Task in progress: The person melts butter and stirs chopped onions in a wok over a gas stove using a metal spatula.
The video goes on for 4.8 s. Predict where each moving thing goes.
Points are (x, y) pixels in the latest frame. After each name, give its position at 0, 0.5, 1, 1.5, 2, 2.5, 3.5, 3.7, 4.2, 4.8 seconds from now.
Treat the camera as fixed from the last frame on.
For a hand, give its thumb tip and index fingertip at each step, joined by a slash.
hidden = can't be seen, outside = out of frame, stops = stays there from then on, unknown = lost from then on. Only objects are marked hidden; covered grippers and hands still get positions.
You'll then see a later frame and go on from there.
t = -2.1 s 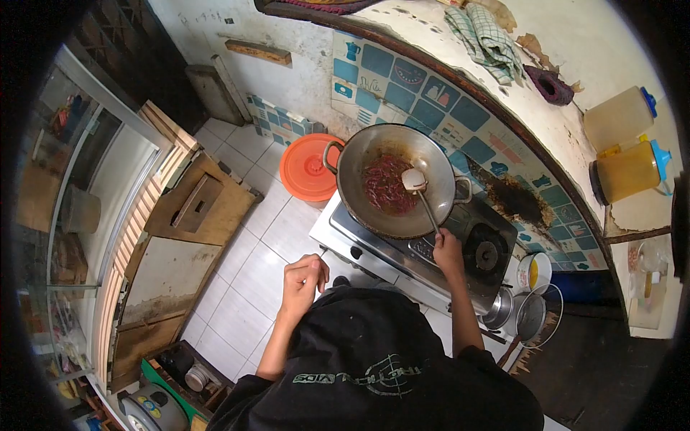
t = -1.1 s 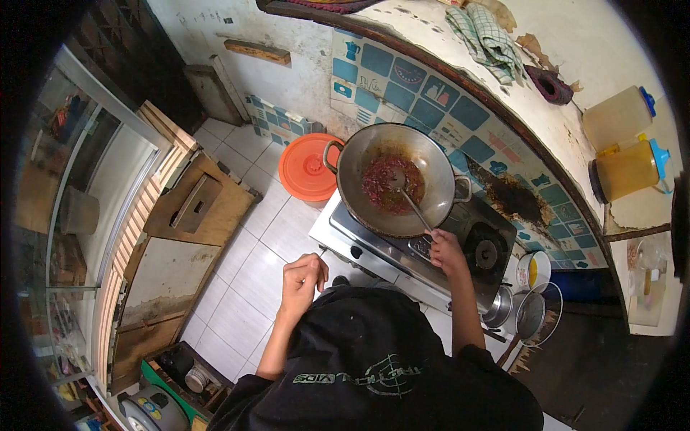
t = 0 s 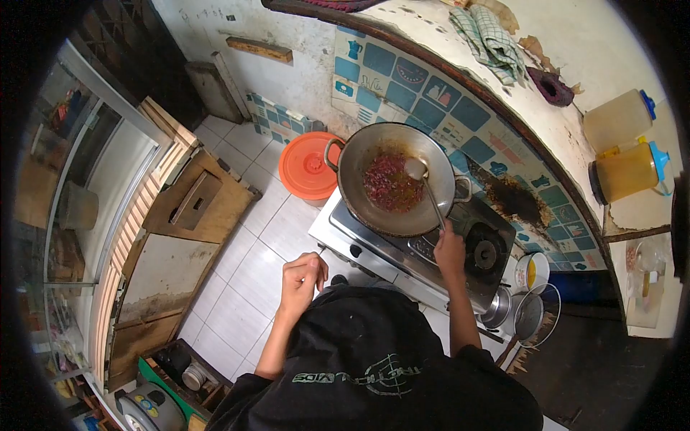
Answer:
metal spatula: (429, 190) (427, 192) (413, 188) (422, 181) (425, 189) (407, 209) (417, 199) (415, 199) (417, 197) (433, 182)
right hand: (442, 232)/(444, 223) (442, 218)/(443, 214) (433, 210)/(431, 214) (442, 214)/(444, 210) (441, 218)/(443, 219) (427, 235)/(426, 239) (437, 232)/(438, 226) (438, 231)/(440, 225) (441, 232)/(442, 226) (450, 225)/(452, 214)

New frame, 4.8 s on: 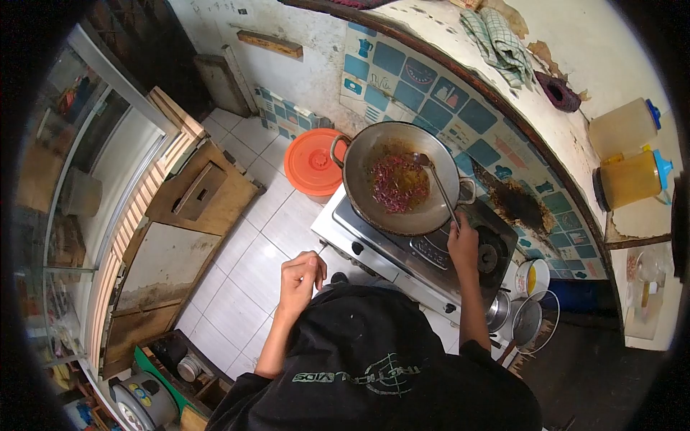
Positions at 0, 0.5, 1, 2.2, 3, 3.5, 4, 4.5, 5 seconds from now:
metal spatula: (438, 182) (421, 226) (412, 199) (406, 204) (398, 201) (445, 183) (416, 203) (393, 208) (389, 208)
right hand: (453, 226)/(455, 214) (454, 258)/(453, 245) (438, 228)/(436, 218) (428, 229)/(423, 225) (423, 239)/(421, 226) (455, 218)/(455, 208) (435, 235)/(430, 229) (414, 247)/(412, 236) (408, 252)/(408, 238)

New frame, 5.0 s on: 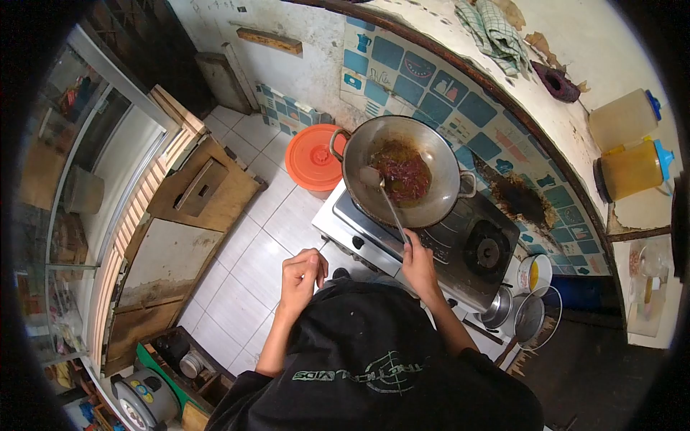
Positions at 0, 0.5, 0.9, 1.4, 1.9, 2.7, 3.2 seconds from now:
metal spatula: (388, 200) (438, 186) (426, 194) (400, 206) (400, 206) (405, 202) (416, 197)
right hand: (407, 245)/(407, 230) (450, 224)/(450, 214) (442, 225)/(439, 217) (421, 241)/(417, 233) (421, 247)/(418, 237) (425, 249)/(424, 234) (433, 242)/(433, 229)

